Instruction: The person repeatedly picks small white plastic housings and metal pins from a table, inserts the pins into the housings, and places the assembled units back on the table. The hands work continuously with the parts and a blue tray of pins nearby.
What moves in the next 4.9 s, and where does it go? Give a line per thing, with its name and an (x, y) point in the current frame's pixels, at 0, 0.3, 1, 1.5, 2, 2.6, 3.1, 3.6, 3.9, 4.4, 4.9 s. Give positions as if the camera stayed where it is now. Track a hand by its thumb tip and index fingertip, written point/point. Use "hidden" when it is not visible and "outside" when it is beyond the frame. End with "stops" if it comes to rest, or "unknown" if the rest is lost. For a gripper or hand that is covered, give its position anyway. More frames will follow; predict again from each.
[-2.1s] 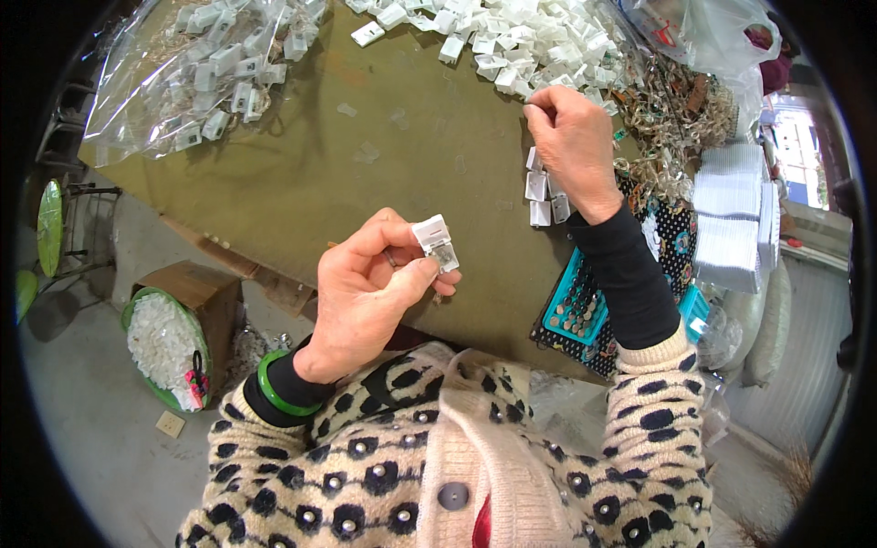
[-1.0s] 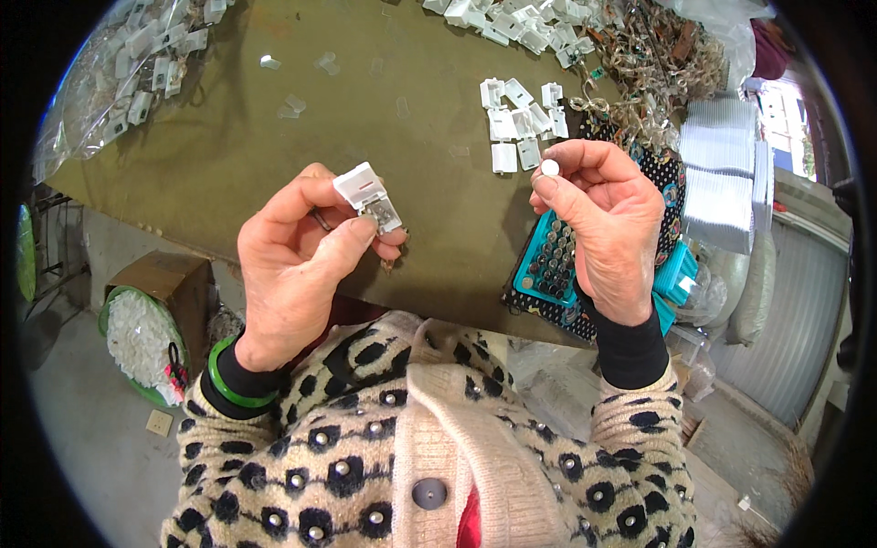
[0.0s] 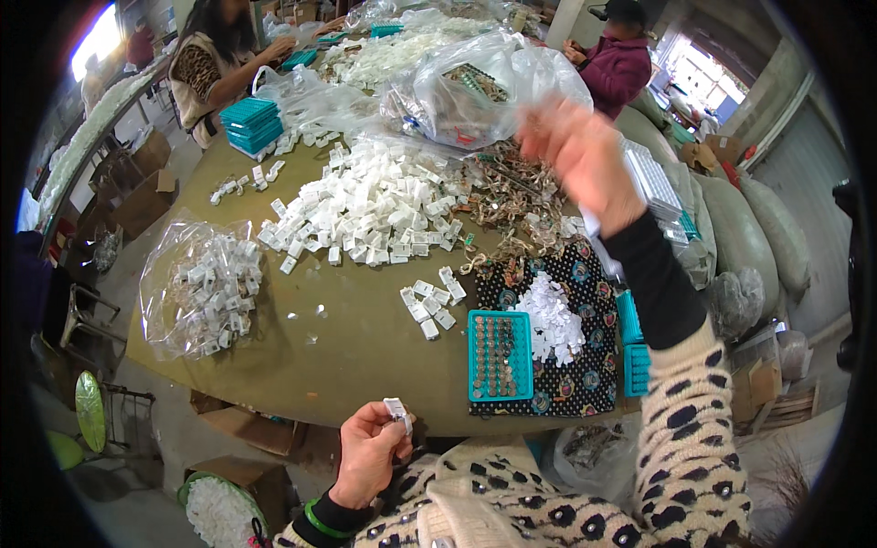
white hinged plastic housing with wire: (397, 412) (401, 416) (444, 412) (438, 382) (455, 364) (456, 362) (457, 371) (455, 383) (465, 373) (464, 369) (456, 378)
silver button cell: hidden hidden hidden hidden (500, 321) (456, 375) (460, 383) (465, 383) stops
silver button cell: hidden hidden hidden hidden hidden hidden hidden hidden (517, 347) (476, 373) (457, 389)
left hand: (402, 422)/(398, 412) (408, 425)/(405, 416) (441, 425)/(446, 411) (439, 395)/(443, 377) (455, 385)/(454, 358) (458, 390)/(454, 368) (459, 394)/(454, 371) (458, 395)/(454, 385) (456, 384)/(460, 373) (451, 385)/(458, 367) (447, 395)/(449, 382)
right hand: (542, 139)/(532, 139) (541, 211)/(524, 205) (513, 316)/(511, 310) (512, 316)/(513, 313) (514, 326)/(511, 319) (468, 375)/(463, 368) (480, 381)/(471, 370) (517, 349)/(511, 340) (526, 342)/(522, 336) (482, 374)/(482, 366) (464, 394)/(467, 384)

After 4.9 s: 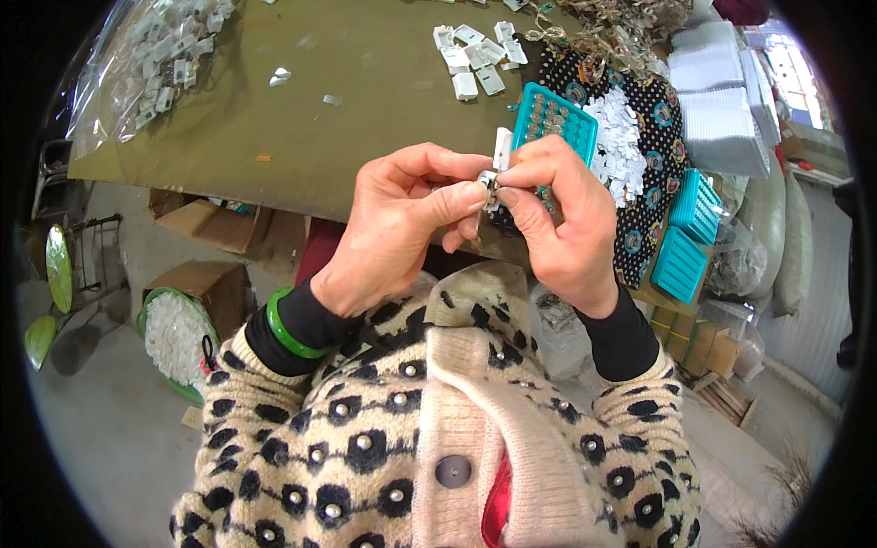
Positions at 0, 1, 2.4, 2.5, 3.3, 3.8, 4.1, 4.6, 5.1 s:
white hinged plastic housing with wire: (497, 164) (506, 172) (470, 184) (470, 184) (473, 183) (473, 184) (475, 186) (489, 204) (502, 224)
small white plastic tab: hidden hidden (594, 182) (594, 182) (608, 202) (606, 202) (592, 203) (563, 206) (521, 210)
left hand: (476, 188)/(483, 169) (481, 177)/(495, 162) (457, 181)/(462, 161) (459, 182)/(465, 160) (458, 177)/(463, 163) (460, 178)/(466, 167) (466, 181)/(470, 168) (529, 225)/(526, 218) (515, 190)/(514, 202)
right hand: (502, 194)/(514, 179) (524, 164)/(528, 139) (597, 192)/(605, 183) (594, 193)/(602, 185) (601, 214)/(603, 222) (591, 220)/(603, 221) (605, 224)/(601, 232) (549, 228)/(541, 244) (519, 219)/(532, 209)

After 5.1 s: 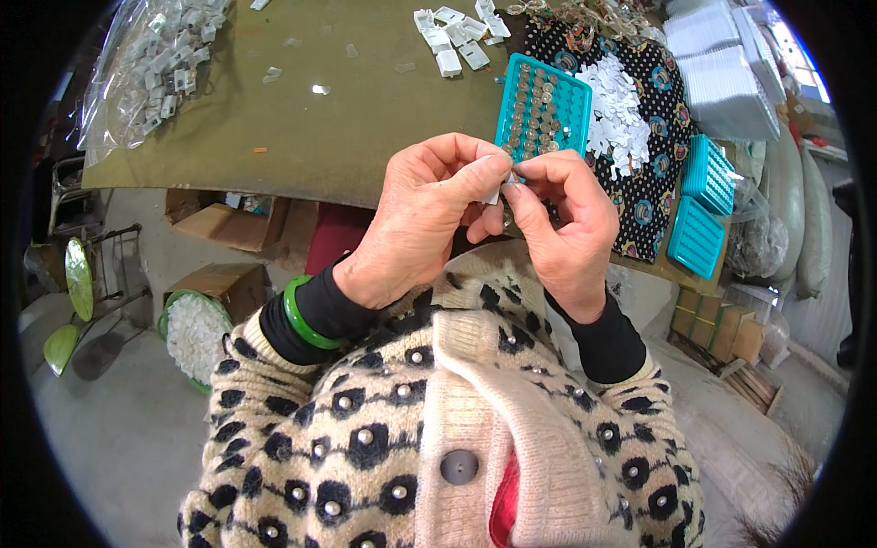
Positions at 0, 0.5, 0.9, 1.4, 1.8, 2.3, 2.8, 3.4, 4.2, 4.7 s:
white hinged plastic housing with wire: (492, 192) (497, 174) (498, 179) (490, 181) (479, 181) (470, 172) (474, 169) (451, 144) (456, 148) (414, 116)
small circuit board with coiled LED wire: hidden hidden hidden hidden hidden hidden hidden (521, 1) outside (467, 76)
small white plastic tab: (513, 178) (536, 167) (514, 178) (503, 173) (492, 177) (475, 160) (483, 158) hidden hidden hidden
left hand: (501, 156)/(503, 170) (479, 160)/(505, 142) (479, 165)/(499, 155) (477, 172)/(487, 160) (467, 172)/(477, 160) (456, 159)/(469, 152) (457, 155)/(470, 156) (443, 127)/(448, 122) (461, 135)/(468, 125) (431, 44)/(452, 60)
right hand: (512, 188)/(524, 176) (543, 172)/(548, 167) (531, 182)/(533, 175) (525, 184)/(527, 178) (515, 182)/(515, 177) (499, 171)/(503, 165) (497, 163)/(500, 160) (540, 9)/(543, 10) outside (476, 95)/(486, 96)

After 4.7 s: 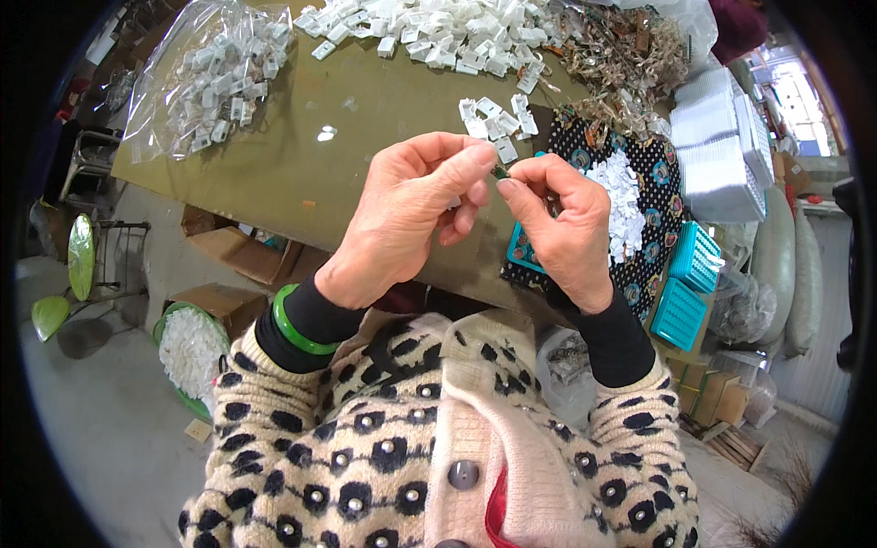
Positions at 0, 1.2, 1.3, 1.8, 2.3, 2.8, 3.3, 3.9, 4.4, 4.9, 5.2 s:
white hinged plastic housing with wire: (455, 201) (455, 261) (456, 261) (467, 232) (478, 203) (489, 173) (445, 201) (443, 201) (441, 198) (438, 205) (449, 230)
white hinged plastic housing: hidden hidden hidden hidden hidden (538, 172) (490, 178) (485, 180) (480, 179) (480, 184) (472, 188)
small circuit board with coiled LED wire: (499, 173) (497, 233) (496, 237) (513, 231) (527, 225) (540, 187) (523, 205) (498, 234) (495, 232) (497, 213) (491, 243)
left hand: (477, 146)/(489, 157) (474, 219)/(472, 237) (476, 218)/(473, 238) (504, 98)/(514, 94) (507, 97)/(513, 89) (520, 186)/(537, 166) (472, 208)/(483, 167) (479, 215)/(478, 183) (476, 199)/(472, 189) (477, 203)/(471, 187) (468, 198)/(472, 184)
right hand: (503, 189)/(510, 190) (512, 241)/(512, 224) (509, 243)/(509, 224) (521, 243)/(520, 231) (540, 228)/(536, 221) (549, 193)/(547, 181) (530, 213)/(530, 206) (506, 217)/(507, 214) (499, 227)/(509, 220) (505, 225)/(509, 221) (491, 221)/(497, 223)

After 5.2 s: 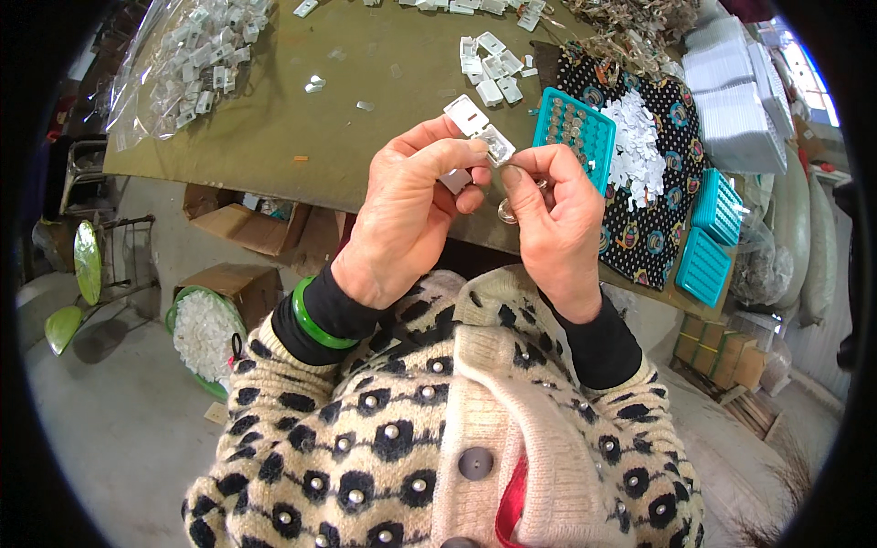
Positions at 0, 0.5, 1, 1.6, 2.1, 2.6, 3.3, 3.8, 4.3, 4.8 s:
white hinged plastic housing with wire: (456, 179) (445, 177) (435, 175) (456, 168) (456, 165) (456, 175) (469, 182) (479, 187) (472, 181) (465, 175)
white hinged plastic housing: (480, 130) (475, 142) (472, 160) (495, 154) (505, 143) (507, 149) (492, 158) (521, 132) (524, 135) (528, 153)
small circuit board with coiled LED wire: (506, 192) (490, 209) (480, 224) (508, 214) (480, 214) (480, 229) (491, 226) (515, 203) (512, 207) (507, 213)
silver button cell: hidden hidden hidden (581, 127) (571, 140) (511, 161) (518, 158) (524, 155) (523, 161) (518, 174)
silver button cell: hidden hidden hidden hidden hidden hidden hidden (574, 128) (534, 144) (525, 171)
left hand: (475, 141)/(479, 126) (463, 160)/(475, 140) (471, 180)/(478, 163) (490, 170)/(500, 151) (500, 172)/(501, 143) (504, 178)/(502, 154) (494, 175)/(489, 163) (504, 146)/(519, 127) (504, 156)/(513, 136) (507, 176)/(508, 158)
right hand: (503, 167)/(511, 169) (594, 169)/(593, 157) (601, 167)/(607, 165) (592, 133)/(591, 125) (578, 150)/(582, 147) (530, 169)/(525, 153) (572, 143)/(571, 133) (580, 134)/(582, 129) (539, 151)/(548, 138) (532, 173)/(538, 146)

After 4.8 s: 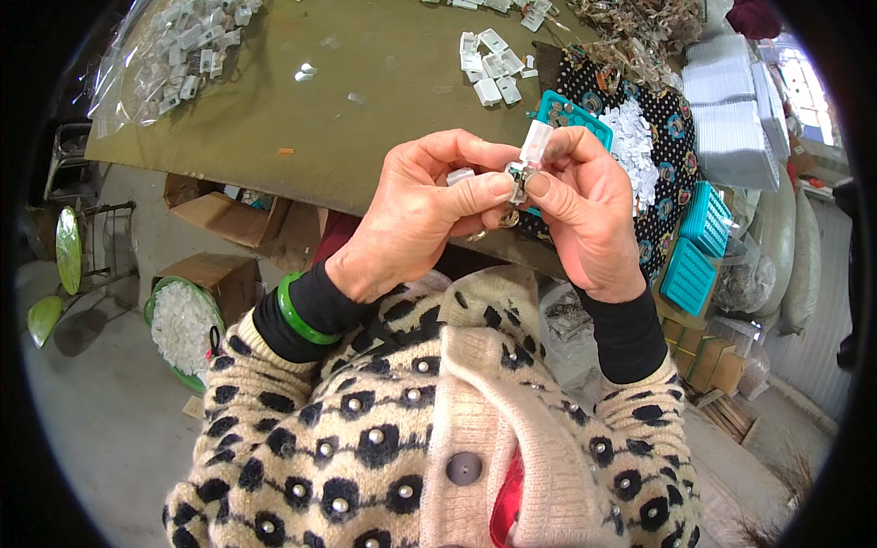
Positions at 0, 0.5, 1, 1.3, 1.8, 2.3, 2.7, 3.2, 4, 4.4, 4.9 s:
white hinged plastic housing: (528, 159) (519, 164) (520, 180) (525, 183) (533, 194) (495, 173) (507, 186) (512, 195) (519, 198) (521, 205) (519, 214)
small circuit board with coiled LED wire: (502, 219) (501, 230) (501, 241) (491, 228) (494, 230) (493, 210) hidden hidden (534, 224) (535, 230) hidden
silver button cell: (515, 179) (510, 194) (521, 198) hidden hidden hidden hidden hidden hidden hidden hidden
small white plastic tab: hidden hidden hidden hidden hidden (628, 200) (617, 204) (530, 189) (534, 192) (532, 198) (529, 203)
left hand: (505, 181)/(506, 162) (493, 179)/(500, 160) (500, 186)/(501, 167) (505, 173)/(505, 164) (511, 175)/(501, 201) (482, 173)/(483, 148) (498, 183)/(511, 156) (494, 183)/(512, 167) (506, 182)/(521, 175) (515, 189)/(522, 184) (518, 196)/(518, 195)
right hand: (531, 180)/(538, 152) (536, 155)/(533, 124) (533, 164)/(536, 152) (511, 197)/(518, 159) (516, 195)/(533, 169) (627, 207)/(632, 200) (620, 208)/(622, 208) (552, 195)/(547, 185) (546, 201)/(548, 194) (546, 208)/(549, 205) (543, 213)/(549, 209)

